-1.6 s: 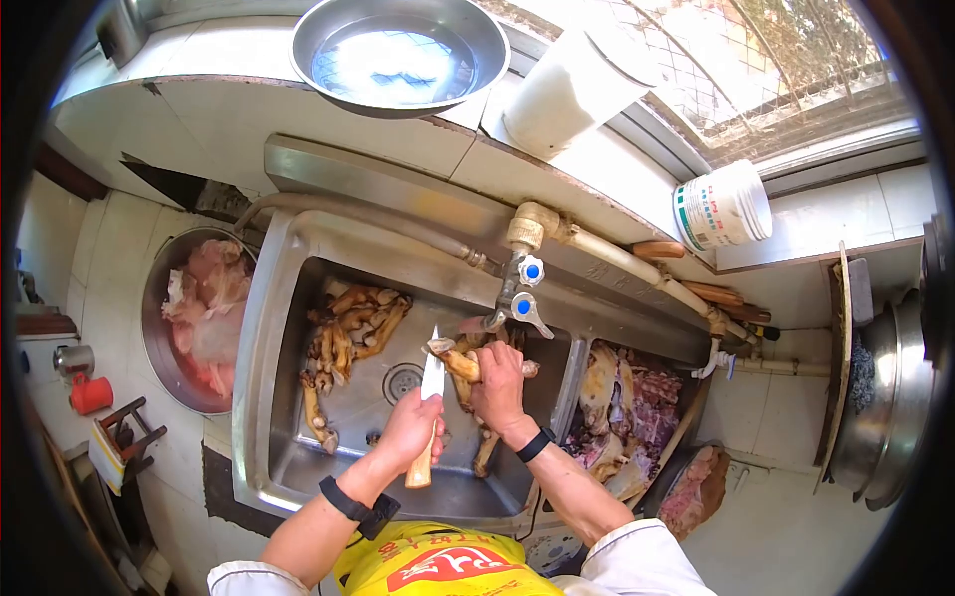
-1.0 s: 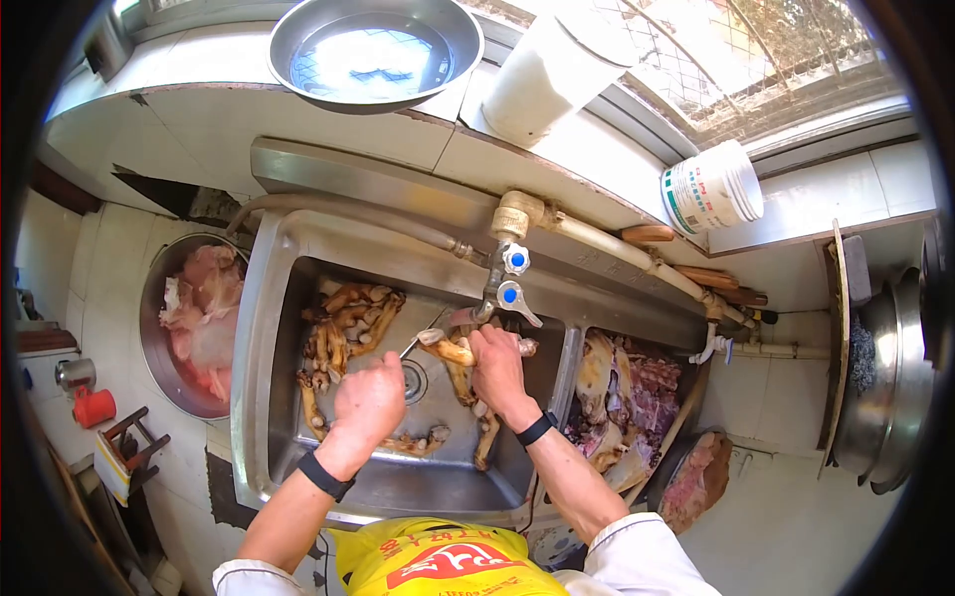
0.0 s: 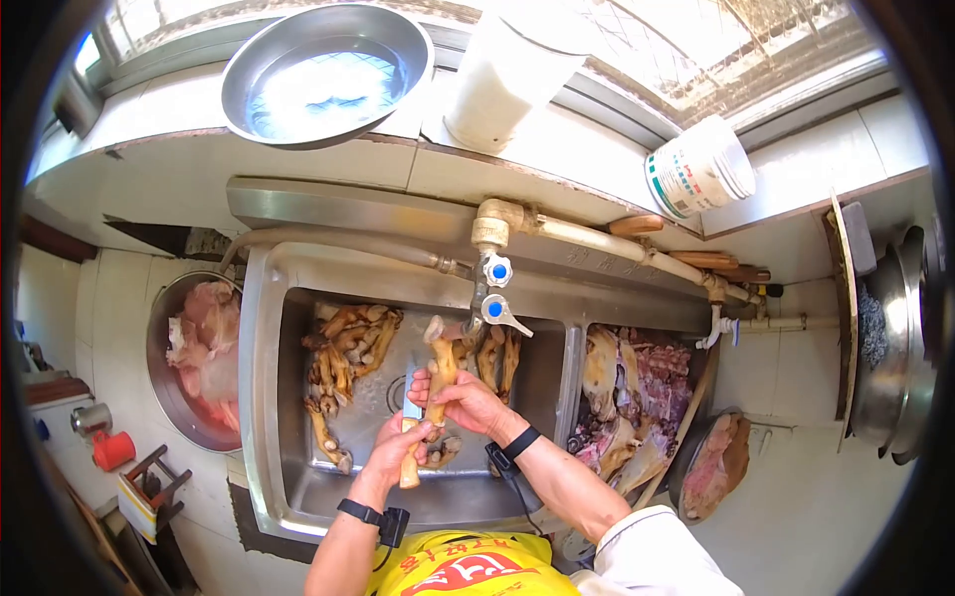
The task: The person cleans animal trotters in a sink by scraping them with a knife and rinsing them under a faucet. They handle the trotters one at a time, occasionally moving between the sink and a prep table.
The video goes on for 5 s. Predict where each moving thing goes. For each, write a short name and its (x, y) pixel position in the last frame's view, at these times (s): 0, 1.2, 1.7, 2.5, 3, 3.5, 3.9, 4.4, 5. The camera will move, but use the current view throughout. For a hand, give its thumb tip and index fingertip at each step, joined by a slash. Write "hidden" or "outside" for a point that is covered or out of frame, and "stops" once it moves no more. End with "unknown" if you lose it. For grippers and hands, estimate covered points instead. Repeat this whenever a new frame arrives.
knife with wooden handle: (410, 413) (431, 417) (427, 405) (432, 401) (418, 402) (411, 384) (398, 393) (382, 402) (404, 390)
golden-brown animal trotter: (442, 375) (457, 385) (452, 387) (463, 382) (445, 380) (447, 380) (471, 394) (450, 383) (422, 380)
left hand: (426, 418)/(422, 414) (431, 434)/(424, 443) (429, 421)/(420, 430) (433, 418)/(424, 422) (426, 401)/(425, 409) (404, 404)/(399, 399) (348, 398)/(345, 402) (394, 408)/(394, 415) (422, 392)/(422, 386)
right hand: (434, 394)/(420, 374) (466, 341)/(443, 342) (455, 350)/(443, 353) (461, 354)/(461, 355) (443, 348)/(444, 329) (437, 353)/(439, 348) (450, 353)/(446, 358) (442, 346)/(421, 355) (424, 362)/(414, 342)

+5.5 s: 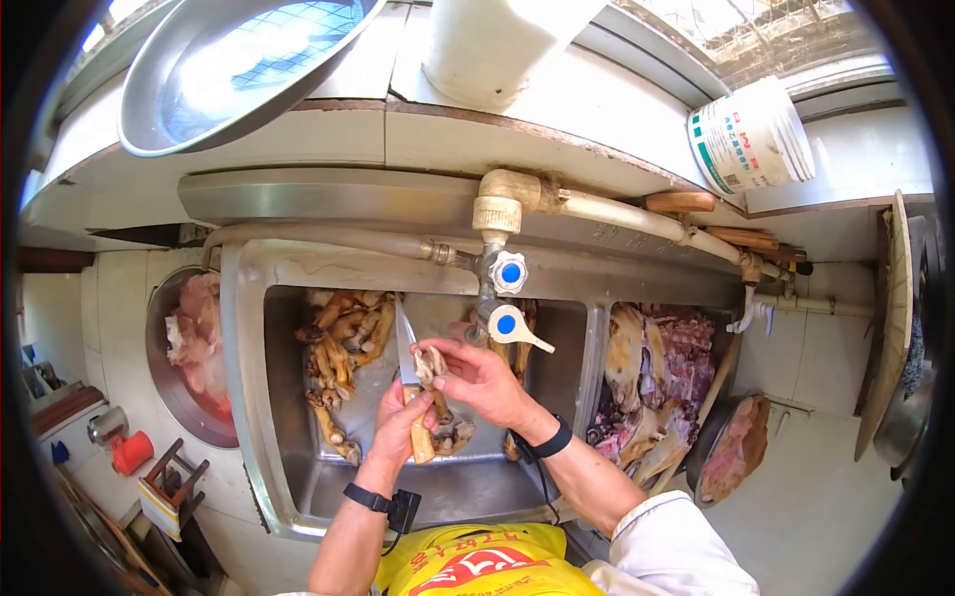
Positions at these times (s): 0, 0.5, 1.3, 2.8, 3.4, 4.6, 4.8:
knife with wooden handle: (409, 381) (391, 385) (423, 394) (413, 414) (411, 434) (356, 498) (372, 492)
golden-brown animal trotter: (434, 381) (451, 390) (466, 380) (455, 354) (454, 362) (560, 409) (603, 376)
left hand: (431, 393)/(426, 378) (409, 390)/(409, 380) (433, 405)/(438, 407) (421, 428)/(411, 435) (418, 436)/(425, 447) (366, 520)/(363, 505) (383, 512)/(380, 506)
right hand: (437, 384)/(423, 342) (441, 368)/(437, 353) (445, 363)/(442, 359) (441, 369)/(450, 344) (444, 384)/(432, 355) (546, 431)/(530, 409) (594, 400)/(596, 349)

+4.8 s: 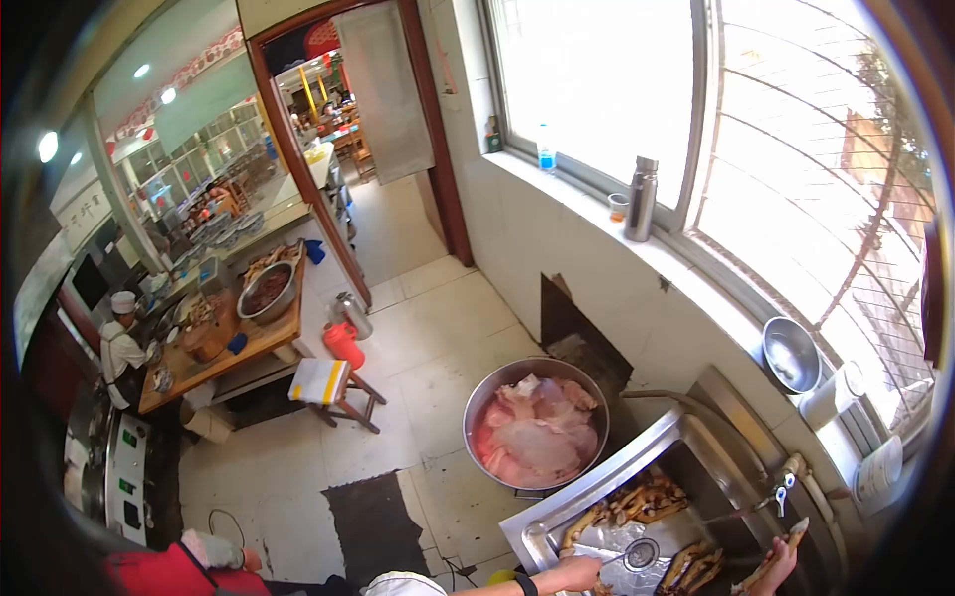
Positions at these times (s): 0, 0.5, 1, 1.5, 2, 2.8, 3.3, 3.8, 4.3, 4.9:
knife with wooden handle: (606, 562) (602, 567) (600, 571) (598, 575) (604, 575) (603, 566) (649, 547) (663, 528) (662, 548) (673, 579)
golden-brown animal trotter: (773, 559) (789, 520) (744, 564) outside outside outside stops
golden-brown animal trotter: (676, 566) (676, 566) (676, 566) (676, 566) (676, 566) (684, 558) (692, 547) (666, 563) (701, 565) (692, 586)
left hand: (593, 576)/(590, 574) (590, 582)/(587, 583) (585, 570)/(578, 570) (589, 586)/(593, 575) (592, 586)/(595, 574) (601, 578)/(600, 564) (639, 564)/(637, 561) (669, 531)/(669, 534) (665, 549)/(666, 552) (668, 589)/(669, 578)
right hand: (784, 538)/(788, 530) (781, 521)/(785, 516) (733, 568)/(744, 556) outside outside (686, 569)/(685, 570) (685, 566)/(694, 555) (691, 589)/(696, 569) (726, 562)/(720, 558) (693, 591)/(688, 591)

